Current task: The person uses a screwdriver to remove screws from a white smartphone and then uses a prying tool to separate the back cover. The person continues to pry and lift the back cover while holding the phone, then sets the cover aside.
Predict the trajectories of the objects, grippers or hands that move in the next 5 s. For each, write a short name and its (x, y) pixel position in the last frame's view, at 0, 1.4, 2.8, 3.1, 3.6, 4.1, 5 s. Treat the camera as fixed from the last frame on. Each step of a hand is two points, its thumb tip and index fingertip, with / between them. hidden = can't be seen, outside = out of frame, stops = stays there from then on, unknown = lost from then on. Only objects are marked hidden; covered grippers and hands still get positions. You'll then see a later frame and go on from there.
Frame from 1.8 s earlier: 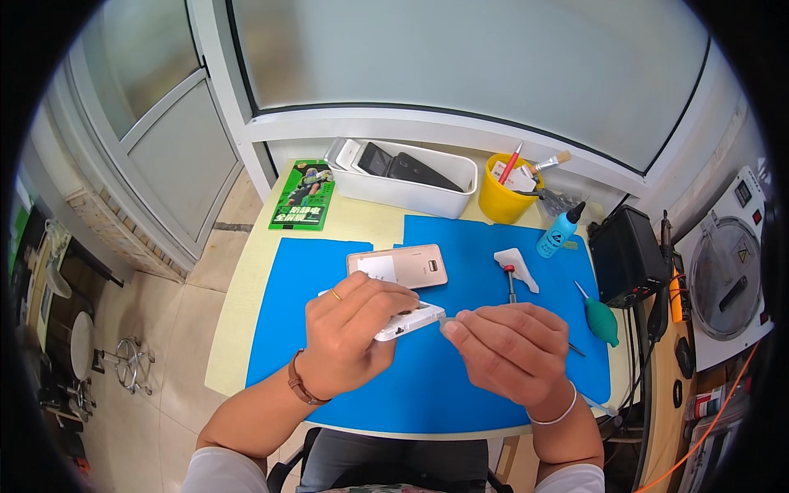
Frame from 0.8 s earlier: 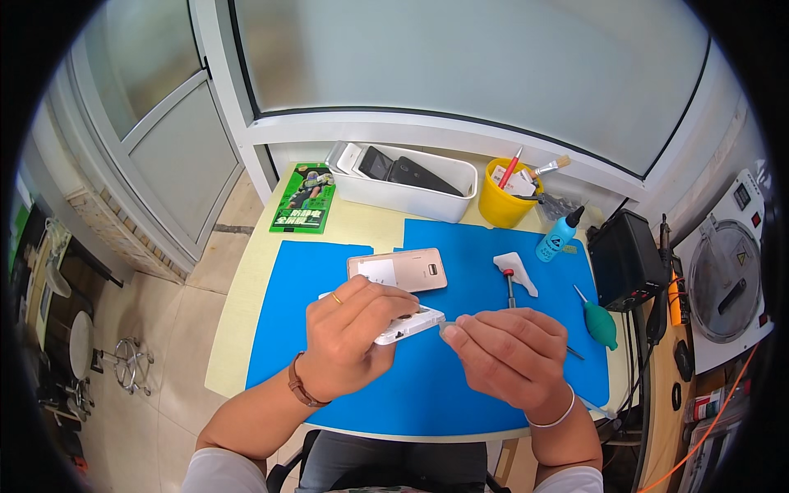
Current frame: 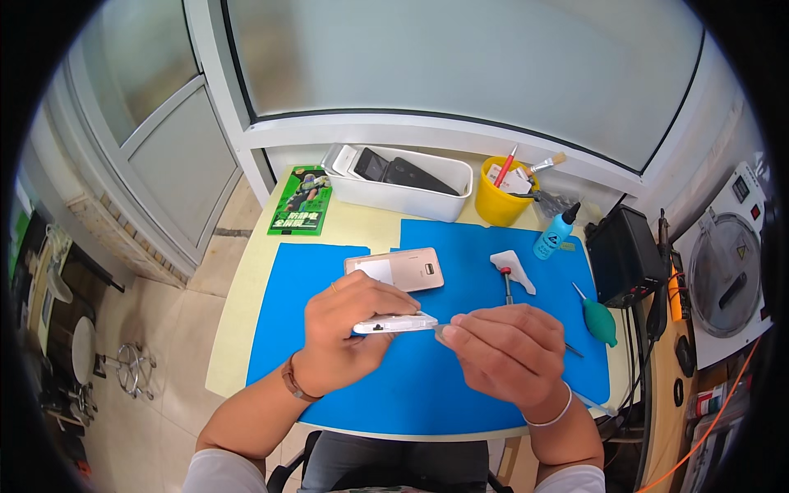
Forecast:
white smartphone: (394, 324) (357, 297) (363, 276) (354, 296) (342, 307) (344, 313) (345, 323)
left hand: (409, 323)/(409, 312) (311, 283)/(312, 262) (386, 295)/(371, 286) (383, 316)/(368, 301) (385, 320)/(363, 310) (382, 320)/(366, 315) (379, 335)/(372, 322)
right hand: (446, 339)/(443, 331) (432, 337)/(441, 331) (462, 294)/(468, 287) (454, 323)/(455, 321) (452, 326)/(446, 321) (448, 328)/(445, 322) (448, 330)/(444, 330)

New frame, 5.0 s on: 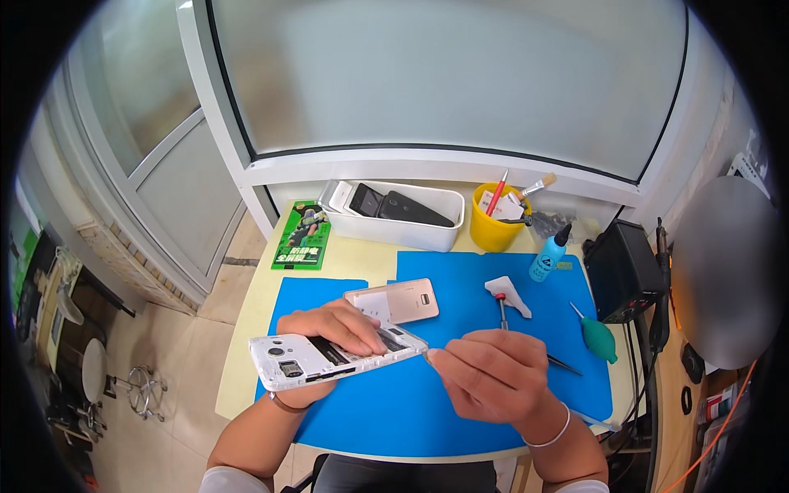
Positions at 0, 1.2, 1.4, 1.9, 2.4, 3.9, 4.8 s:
white smartphone: (339, 355) (338, 354) (337, 354) (339, 356) (339, 352) (340, 347) (330, 299)
thin metal prying blade: (427, 357) (428, 355) (428, 355) (429, 355) (426, 348) (422, 329) (404, 342)
left hand: (369, 366)/(364, 353) (373, 365)/(365, 352) (373, 365)/(364, 352) (374, 368)/(366, 355) (382, 353)/(368, 349) (383, 343)/(369, 339) (337, 319)/(350, 300)
right hand: (437, 359)/(432, 360) (439, 358)/(432, 356) (439, 360)/(432, 354) (440, 358)/(432, 358) (432, 360)/(429, 354) (429, 339)/(428, 340) (407, 350)/(410, 343)

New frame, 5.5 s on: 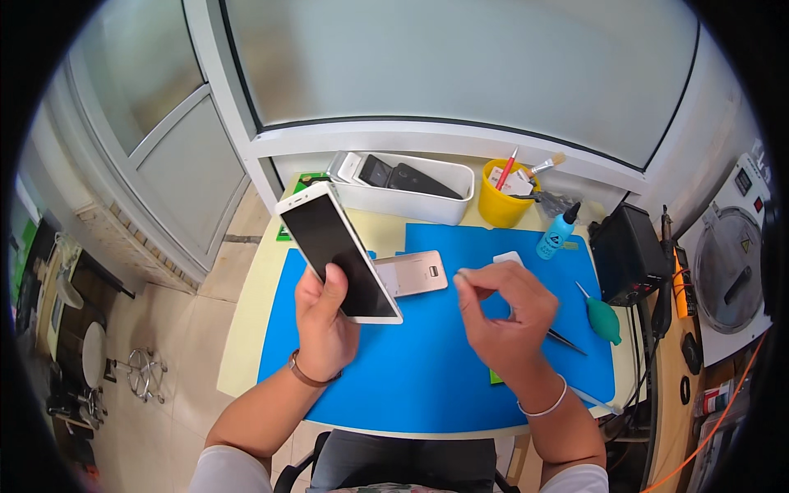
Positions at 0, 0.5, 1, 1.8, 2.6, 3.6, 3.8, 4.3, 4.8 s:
white smartphone: (339, 255) (376, 287) (392, 305) (394, 327) (402, 333) (408, 333) (409, 328) (409, 320) (406, 316)
thin metal prying blade: (435, 300) (450, 289) (438, 295) (440, 340) (437, 344) (437, 344) (431, 342) (426, 338) (431, 334)
left hand: (323, 262)/(350, 249) (408, 309)/(392, 291) (413, 314)/(425, 290) (418, 329)/(423, 307) (418, 329)/(425, 311) (418, 331)/(424, 314) (420, 327)/(423, 310) stops
right hand: (457, 282)/(463, 276) (447, 303)/(455, 287) (443, 306)/(447, 293) (432, 353)/(439, 341) (435, 356)/(434, 333) (433, 351)/(437, 339) (428, 350)/(433, 336) (424, 342)/(427, 330) (427, 332)/(431, 323)

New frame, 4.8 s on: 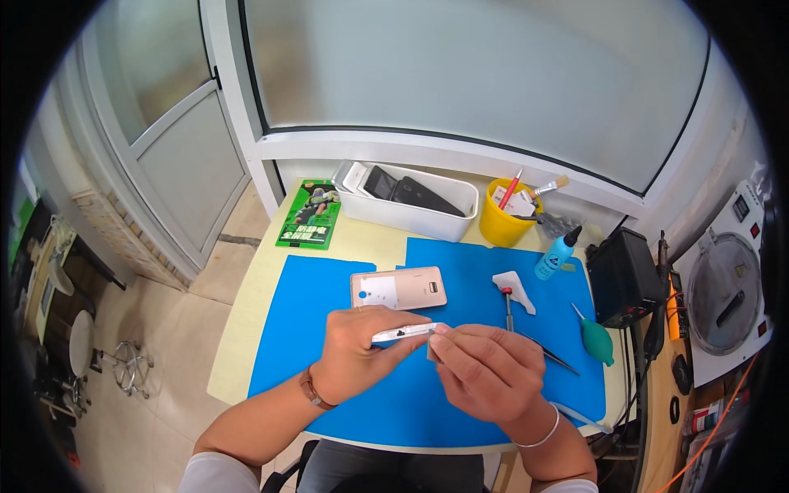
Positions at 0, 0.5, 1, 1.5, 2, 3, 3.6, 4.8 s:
white smartphone: (406, 332) (407, 338) (402, 328) (393, 337) (393, 348) (395, 352) (396, 353) (402, 353)
thin metal prying blade: (432, 351) (424, 360) (452, 336) (444, 349) (444, 362) (447, 364) (447, 359) (450, 364)
left hand: (419, 339)/(426, 321) (423, 344)/(428, 325) (432, 343)/(428, 322) (423, 344)/(421, 322) (421, 345)/(421, 327) (422, 349)/(423, 330) (422, 357)/(424, 338) (414, 351)/(426, 334)
right hand: (428, 349)/(433, 341) (422, 361)/(429, 351) (444, 344)/(454, 333) (439, 351)/(444, 343) (439, 369)/(441, 355) (441, 367)/(444, 353) (448, 360)/(448, 352) (440, 366)/(446, 356)

